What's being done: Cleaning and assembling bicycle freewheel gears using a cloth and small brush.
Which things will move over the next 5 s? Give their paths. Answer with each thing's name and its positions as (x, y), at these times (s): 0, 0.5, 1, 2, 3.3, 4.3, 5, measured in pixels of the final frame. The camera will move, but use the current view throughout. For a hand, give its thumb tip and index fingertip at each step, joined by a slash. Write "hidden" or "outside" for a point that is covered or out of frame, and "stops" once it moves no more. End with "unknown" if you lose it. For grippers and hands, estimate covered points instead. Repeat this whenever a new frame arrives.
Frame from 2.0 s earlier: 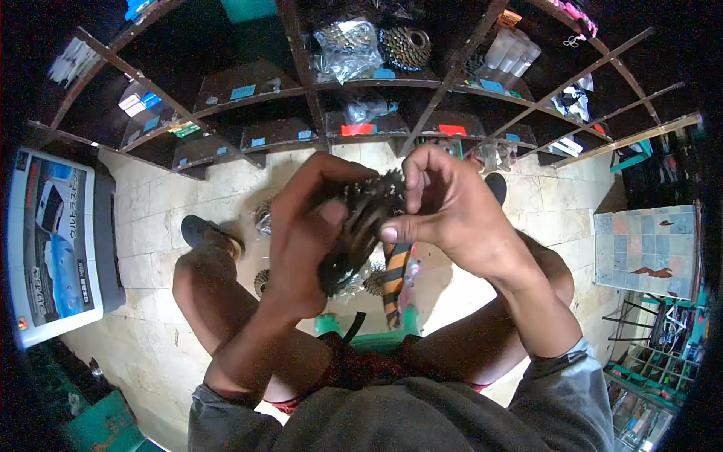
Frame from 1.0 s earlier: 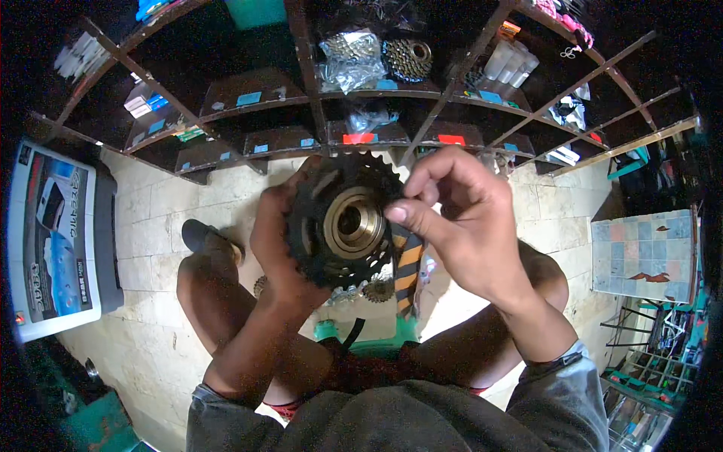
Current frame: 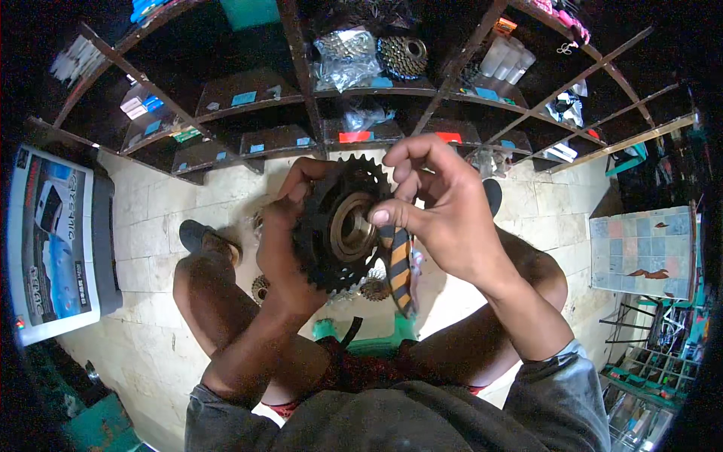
black freewheel with brass hub: (345, 224) (339, 217) (368, 233) (355, 224) (344, 228) (360, 229) (368, 241)
red and orange-striped patchwork cloth: (400, 269) (385, 278) (448, 194) (445, 243) (371, 203) (410, 177) (353, 176)
left hand: (337, 217)/(323, 175) (325, 212)/(327, 180) (302, 181)/(369, 177) (286, 172)/(356, 160) (310, 170)/(358, 171) (306, 174)/(365, 176) (336, 187)/(376, 191)
right hand: (369, 218)/(384, 165) (357, 237)/(363, 192) (447, 139)/(464, 110) (436, 181)/(410, 156) (399, 247)/(380, 138) (440, 149)/(427, 107) (395, 201)/(373, 171)

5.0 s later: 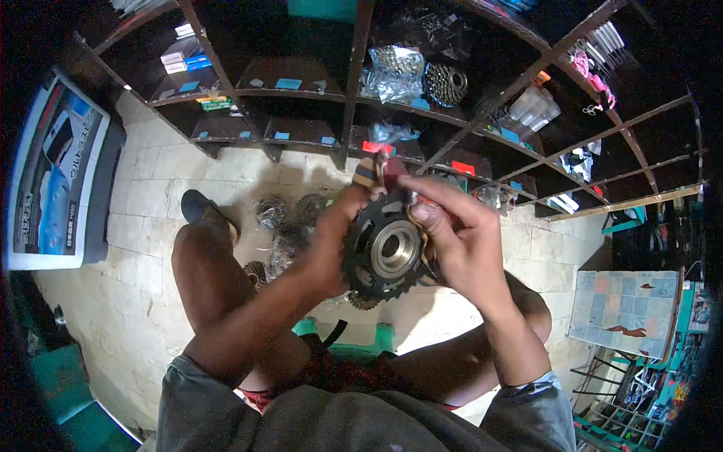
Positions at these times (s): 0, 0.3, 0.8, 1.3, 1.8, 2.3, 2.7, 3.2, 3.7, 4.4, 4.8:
black freewheel with brass hub: (386, 244) (384, 215) (289, 49) hidden hidden hidden hidden hidden hidden hidden hidden
red and orange-striped patchwork cloth: (386, 181) (458, 193) (441, 222) (430, 241) (437, 246) (460, 246) (472, 239) (461, 235) (488, 196) (357, 206) (341, 203)
freewheel in clear plastic bag: hidden hidden hidden hidden hidden hidden hidden hidden (363, 239) (318, 224) (309, 220)
left hand: (371, 187)/(402, 200) (353, 173)/(383, 177) (296, 43)/(284, 51) (295, 30)/(293, 17) (297, 32)/(294, 22) (319, 124)/(313, 123) (333, 258)/(327, 249) (358, 268)/(352, 254) (376, 239)/(375, 225) (350, 228)/(343, 195) (325, 201)/(314, 177)
right hand: (419, 212)/(406, 181) (508, 162)/(499, 142) (468, 179)/(457, 164) (448, 222)/(431, 206) (457, 238)/(441, 218) (483, 234)/(470, 205) (489, 210)/(480, 189) (481, 202)/(474, 180) (512, 174)/(509, 150) (374, 218)/(385, 182) (353, 200)/(366, 158)

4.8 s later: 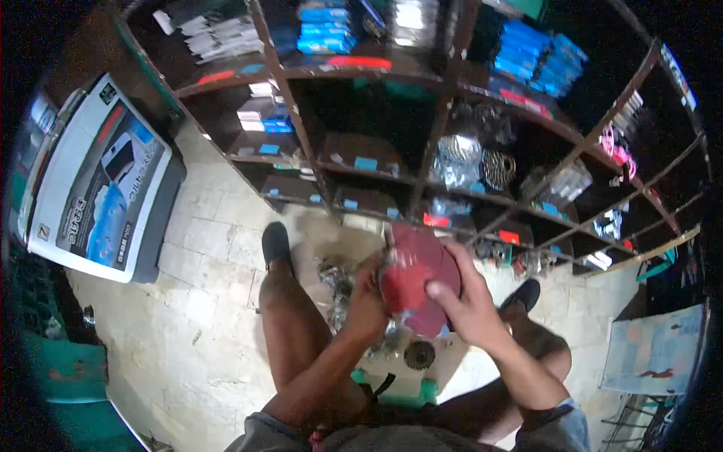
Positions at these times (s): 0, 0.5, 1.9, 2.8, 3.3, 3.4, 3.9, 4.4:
red and orange-striped patchwork cloth: (418, 279) (424, 269) (452, 270) (405, 294) (484, 240) (491, 238) (493, 227) (489, 224)
freewheel in clear plastic bag: (384, 288) (396, 290) (392, 98) (412, 102) stops
left hand: (399, 274)/(389, 251) (394, 270)/(389, 250) (392, 102)/(391, 100) (363, 108)/(362, 94) (345, 166)/(342, 157) (355, 175)/(350, 167) (359, 320)/(336, 291) (354, 301)/(332, 289)
right hand: (429, 279)/(438, 243) (440, 287)/(438, 246) (469, 304)/(477, 261) (450, 325)/(433, 281) (495, 267)/(508, 225) (506, 262)/(519, 222) (503, 260)/(518, 223) (503, 254)/(515, 216)

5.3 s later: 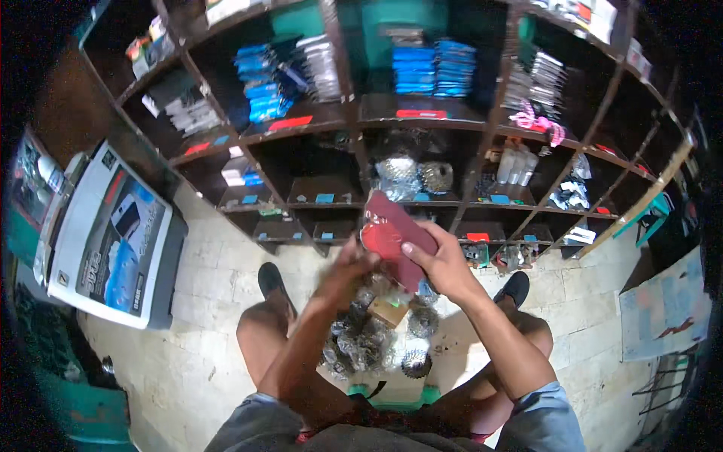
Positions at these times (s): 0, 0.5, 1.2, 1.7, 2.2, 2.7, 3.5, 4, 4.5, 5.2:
red and orange-striped patchwork cloth: (395, 240) (377, 258) (399, 246) (414, 233) (404, 247) (405, 247) (438, 229) (434, 231) (442, 230) (429, 241)
freewheel in clear plastic bag: (367, 251) (356, 260) (382, 283) (319, 185) (307, 155) (308, 160) (319, 160) stops
left hand: (389, 260)/(379, 226) (383, 276)/(361, 222) (390, 299)/(370, 227) (310, 176)/(299, 168) (312, 148)/(304, 140) (314, 169)/(302, 163) (367, 326)/(356, 325) (378, 332)/(363, 329) (365, 308)/(343, 303) (342, 176)/(336, 168)
right hand: (403, 246)/(406, 227) (393, 262)/(396, 231) (410, 252)/(414, 233) (426, 235)/(431, 215) (414, 252)/(424, 228) (417, 253)/(424, 231) (449, 230)/(455, 212) (447, 230)/(455, 211) (454, 229)/(460, 209) (440, 241)/(448, 221)

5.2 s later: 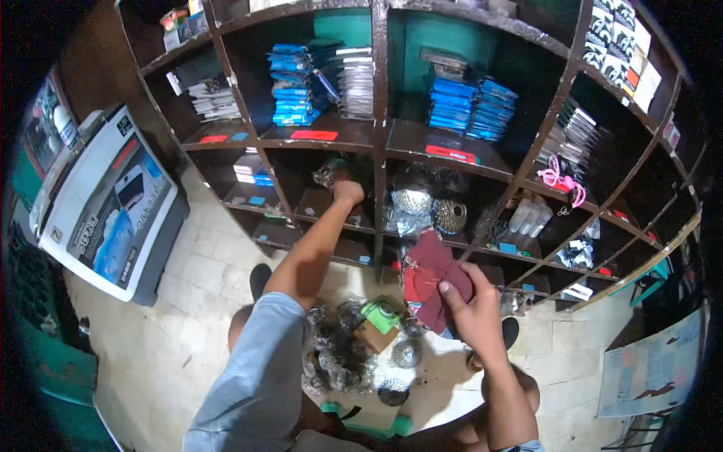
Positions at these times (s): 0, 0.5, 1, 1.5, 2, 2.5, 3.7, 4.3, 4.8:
red and orange-striped patchwork cloth: (433, 282) (442, 282) (459, 276) (451, 276) (479, 264) (398, 312) (449, 304) (376, 316) (384, 323)
freewheel in clear plastic bag: hidden hidden hidden (340, 369) (371, 338) (366, 308) (373, 311) (357, 324) (379, 357)
left hand: (354, 193)/(349, 183) (320, 210)/(317, 203) (333, 362)/(331, 344) (335, 369)/(318, 354) (367, 345)/(375, 317) (395, 303)/(393, 273) (340, 281)/(375, 257) (342, 295)/(379, 303) (350, 296)/(380, 301)
right hand: (443, 285)/(455, 265) (452, 284)/(463, 264) (469, 279)/(482, 260) (462, 276)/(474, 259) (498, 261)/(491, 250) (402, 309)/(421, 277) (450, 306)/(454, 283) (383, 318)/(395, 294) (381, 314)/(380, 310)

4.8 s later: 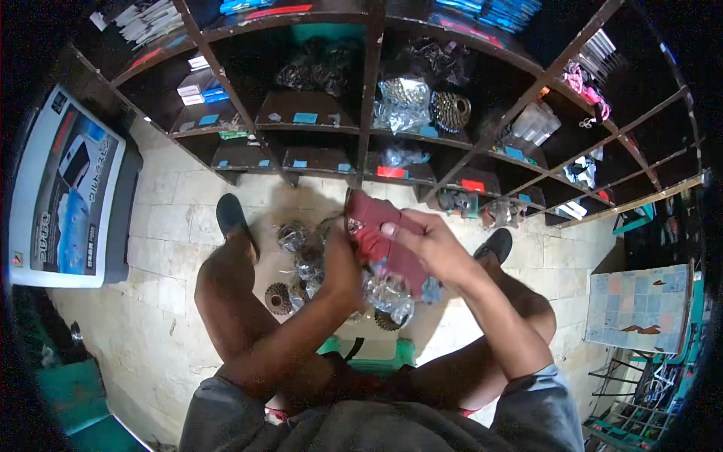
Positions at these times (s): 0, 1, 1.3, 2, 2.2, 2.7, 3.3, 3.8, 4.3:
red and orange-striped patchwork cloth: (386, 243) (432, 201) (483, 202) (503, 220) (455, 262) (475, 221) (461, 254) (476, 239) (470, 252)
freewheel in clear plastic bag: (382, 285) (402, 249) (402, 235) (417, 245) (417, 259) (414, 230) (417, 270) (288, 122) (292, 92)
left hand: (339, 214)/(375, 215) (406, 249)/(408, 226) (410, 261)/(407, 227) (404, 283)/(401, 224) (396, 279)/(420, 270) (383, 265)/(407, 236) (399, 279)/(425, 255) (267, 118)/(270, 120) (286, 80)/(263, 88)
right hand: (383, 233)/(379, 227) (440, 201)/(436, 191) (508, 162)/(467, 163) (535, 143)/(497, 146) (443, 210)/(419, 207) (489, 162)/(480, 152) (448, 205)/(439, 195) (472, 190)/(469, 175) (459, 205)/(459, 188)

